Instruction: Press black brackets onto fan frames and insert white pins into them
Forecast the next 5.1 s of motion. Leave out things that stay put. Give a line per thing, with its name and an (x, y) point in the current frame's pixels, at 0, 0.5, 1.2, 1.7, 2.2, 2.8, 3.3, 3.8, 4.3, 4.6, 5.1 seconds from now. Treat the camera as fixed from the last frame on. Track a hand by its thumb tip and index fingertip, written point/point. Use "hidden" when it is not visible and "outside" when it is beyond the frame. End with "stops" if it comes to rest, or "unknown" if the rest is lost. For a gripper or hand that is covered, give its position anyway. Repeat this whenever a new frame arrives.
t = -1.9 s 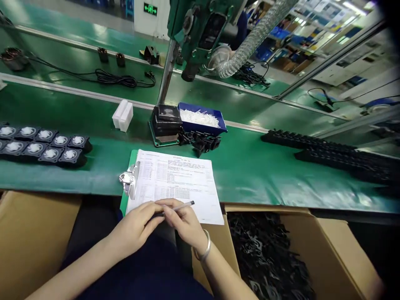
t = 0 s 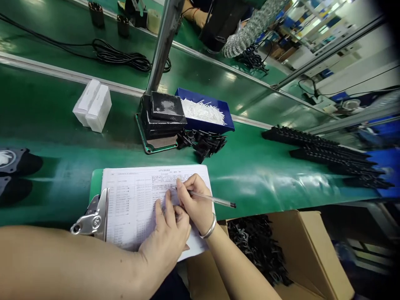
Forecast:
clear ballpoint pen with black grip: (205, 197) (201, 203) (201, 202) (208, 202) (203, 202) (204, 201) (204, 201) (204, 200) (205, 201) (204, 200) (215, 189)
left hand: (187, 241)/(183, 210) (187, 238)/(179, 216) (187, 233)/(179, 217) (186, 235)/(181, 216) (188, 236)/(183, 214) (188, 234)/(180, 216) (188, 235)/(185, 213) (187, 232)/(182, 214) (187, 232)/(182, 215) (188, 233)/(181, 215) (189, 237)/(182, 214)
right hand: (179, 180)/(186, 191) (176, 183)/(184, 195) (174, 184)/(183, 195) (181, 182)/(188, 194) (178, 182)/(186, 193) (179, 183)/(187, 195) (179, 182)/(186, 194) (179, 182)/(187, 194) (179, 182)/(187, 194) (179, 182)/(187, 194) (191, 176)/(197, 186)

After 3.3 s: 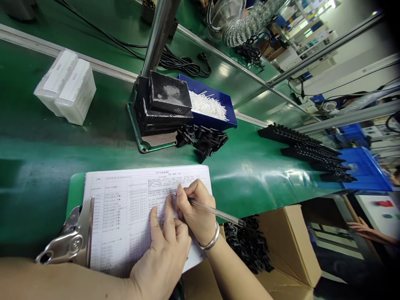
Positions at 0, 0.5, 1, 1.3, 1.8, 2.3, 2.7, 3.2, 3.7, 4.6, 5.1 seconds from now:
clear ballpoint pen with black grip: (208, 209) (208, 208) (208, 209) (208, 208) (220, 195) (213, 205) (211, 207) (215, 205) (207, 206) (207, 205) (215, 203)
left hand: (187, 245)/(183, 220) (186, 242)/(180, 221) (186, 241)/(180, 222) (187, 242)/(179, 222) (188, 247)/(180, 221) (186, 247)/(178, 222) stops
right hand: (178, 187)/(186, 200) (178, 186)/(186, 200) (178, 187)/(186, 200) (178, 186)/(187, 200) (193, 180)/(199, 191) (185, 187)/(193, 197) (182, 188)/(190, 198) (188, 184)/(194, 195) (180, 187)/(188, 199) (180, 186)/(188, 198) (188, 184)/(194, 195)

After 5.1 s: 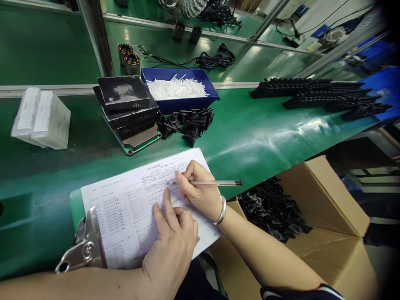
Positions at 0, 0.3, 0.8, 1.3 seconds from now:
clear ballpoint pen with black grip: (206, 183) (211, 171) (245, 222) (248, 272)
blue pen cap: hidden hidden (180, 235) (201, 275)
left hand: (194, 230)/(182, 213) (193, 231)/(179, 216) (172, 236)/(169, 251) (194, 281)/(189, 292)
right hand: (176, 173)/(187, 182) (185, 161)/(193, 171) (228, 202)/(223, 219) (227, 258)/(219, 268)

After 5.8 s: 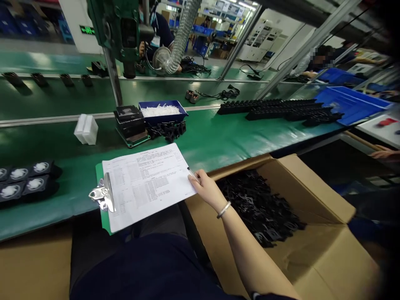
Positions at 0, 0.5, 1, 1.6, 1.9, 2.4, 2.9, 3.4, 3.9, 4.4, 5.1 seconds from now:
clear ballpoint pen with black grip: (193, 175) (195, 175) (225, 164) (189, 138) (177, 148) (176, 160) stops
blue pen cap: hidden hidden (193, 181) (180, 169) (180, 189) stops
right hand: (189, 176)/(195, 179) (190, 176)/(195, 180) (210, 154)/(195, 164) (180, 131)/(177, 142) (162, 144)/(167, 151) (159, 158)/(166, 162) stops

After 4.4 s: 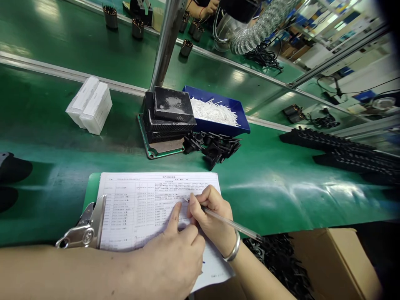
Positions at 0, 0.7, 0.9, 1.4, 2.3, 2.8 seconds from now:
clear ballpoint pen with black grip: (224, 220) (225, 219) (225, 219) (231, 222) (236, 204) (289, 273)
left hand: (197, 273)/(193, 257) (200, 271)/(193, 254) (199, 272)/(193, 255) (201, 273)/(193, 256) (199, 268)/(186, 254) (186, 272)/(182, 281)
right hand: (189, 195)/(200, 208) (191, 195)/(201, 207) (189, 195)/(200, 207) (193, 195)/(204, 207) (217, 180)/(215, 192) (264, 235)/(249, 257)

